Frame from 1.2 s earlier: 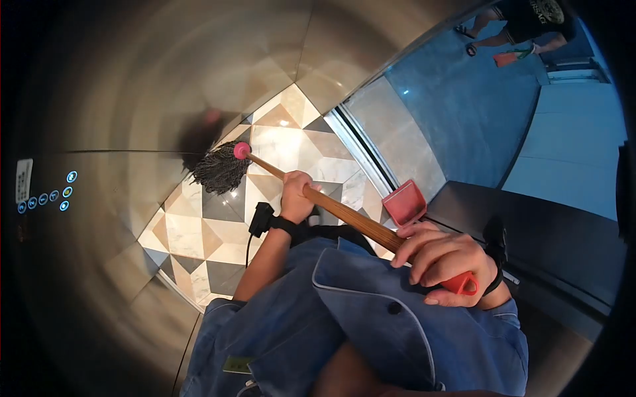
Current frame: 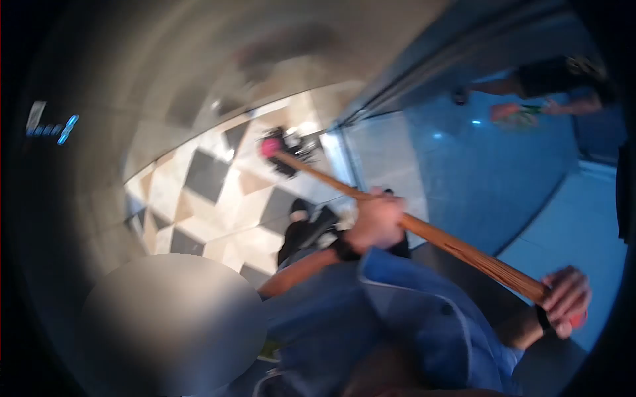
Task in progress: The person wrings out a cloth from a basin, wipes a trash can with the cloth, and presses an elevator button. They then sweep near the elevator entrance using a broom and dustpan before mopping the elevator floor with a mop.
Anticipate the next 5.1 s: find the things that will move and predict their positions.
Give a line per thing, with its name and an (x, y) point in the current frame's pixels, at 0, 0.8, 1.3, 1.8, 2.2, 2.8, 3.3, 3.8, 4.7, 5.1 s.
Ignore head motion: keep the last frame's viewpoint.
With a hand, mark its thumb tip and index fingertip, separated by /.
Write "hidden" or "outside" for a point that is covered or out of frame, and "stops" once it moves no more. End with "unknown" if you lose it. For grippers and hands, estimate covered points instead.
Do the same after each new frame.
wooden-handled string mop: (366, 198) (485, 197) (505, 257) (482, 296) (513, 287) (591, 230) (583, 235) (590, 191) (586, 174) (589, 167)
red long-handled dustpan: (376, 251) (376, 251) (376, 251) (380, 258) (380, 256) (416, 249) (453, 229) (483, 233) (498, 218) (498, 222)
left hand: (395, 223)/(393, 217) (451, 189)/(449, 189) (431, 272)/(425, 274) (414, 337)/(417, 326) (424, 331)/(424, 326) (491, 305)/(488, 302) (514, 286)/(512, 284) (543, 261)/(541, 260) (538, 260)/(534, 260) (540, 259)/(533, 259)
right hand: (557, 325)/(560, 322) (557, 221)/(556, 218) (564, 220)/(561, 215) (539, 276)/(536, 271) (552, 271)/(551, 266) (611, 222)/(608, 219) (608, 226)/(606, 224) (600, 176)/(599, 175) (600, 151)/(598, 153) (599, 145)/(598, 147)

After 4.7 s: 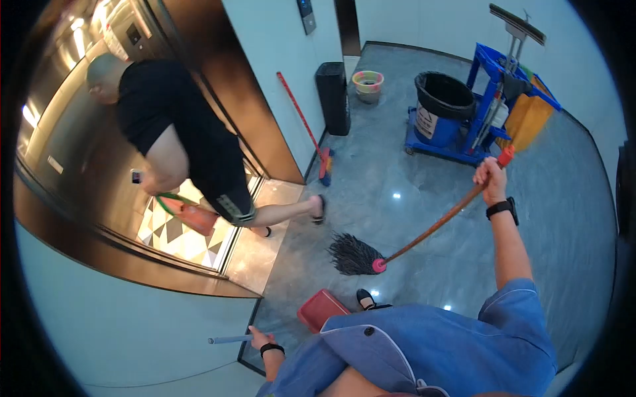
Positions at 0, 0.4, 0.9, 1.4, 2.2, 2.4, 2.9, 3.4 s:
wooden-handled string mop: (432, 228) (449, 211) (440, 196) (389, 221) (367, 242) (367, 243) (361, 241) (367, 209)
red long-handled dustpan: (321, 312) (321, 314) (313, 304) (286, 315) (257, 324) (257, 325) (264, 324) (264, 324)
left hand: (248, 325)/(256, 332) (255, 332)/(263, 340) (237, 354)/(246, 359) (216, 344)/(229, 349) (199, 342)/(204, 345) (198, 341)/(202, 347) (199, 360)/(201, 364) (296, 281)/(292, 275)
right hand: (488, 158)/(489, 169) (478, 143)/(481, 154) (466, 133)/(471, 144) (435, 139)/(441, 149) (422, 147)/(427, 160) (421, 149)/(426, 161) (414, 158)/(421, 170) (368, 163)/(379, 162)

